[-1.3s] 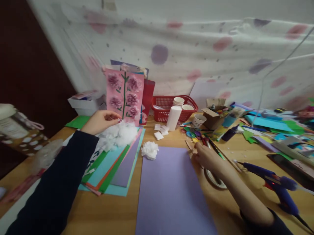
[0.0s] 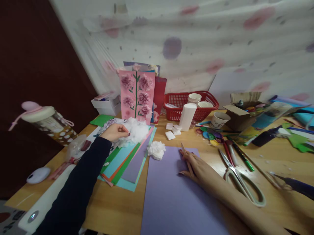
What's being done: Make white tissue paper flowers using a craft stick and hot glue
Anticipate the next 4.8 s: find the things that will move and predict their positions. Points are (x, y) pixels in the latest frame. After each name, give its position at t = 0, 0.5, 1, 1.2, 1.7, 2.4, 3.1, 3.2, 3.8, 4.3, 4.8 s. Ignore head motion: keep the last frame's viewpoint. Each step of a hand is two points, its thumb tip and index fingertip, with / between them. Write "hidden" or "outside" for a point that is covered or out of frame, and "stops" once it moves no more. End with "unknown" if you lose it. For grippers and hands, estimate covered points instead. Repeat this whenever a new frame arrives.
wooden craft stick: (186, 157) (192, 157) (191, 156) (192, 157) (192, 157) (183, 159) (184, 161) (184, 159) (186, 158) (184, 163) (184, 158)
small white tissue paper piece: hidden hidden hidden hidden hidden (152, 145) (164, 155) (164, 155) (168, 158) (165, 159) (156, 148)
right hand: (182, 170)/(181, 161) (186, 168)/(186, 159) (186, 166)/(186, 154) (185, 166)/(186, 154) (185, 165)/(186, 153) (201, 159)/(194, 155) (200, 157)/(193, 153) (200, 156)/(194, 153) (200, 155)/(197, 152) (197, 157)/(193, 155) (197, 157)/(194, 154)

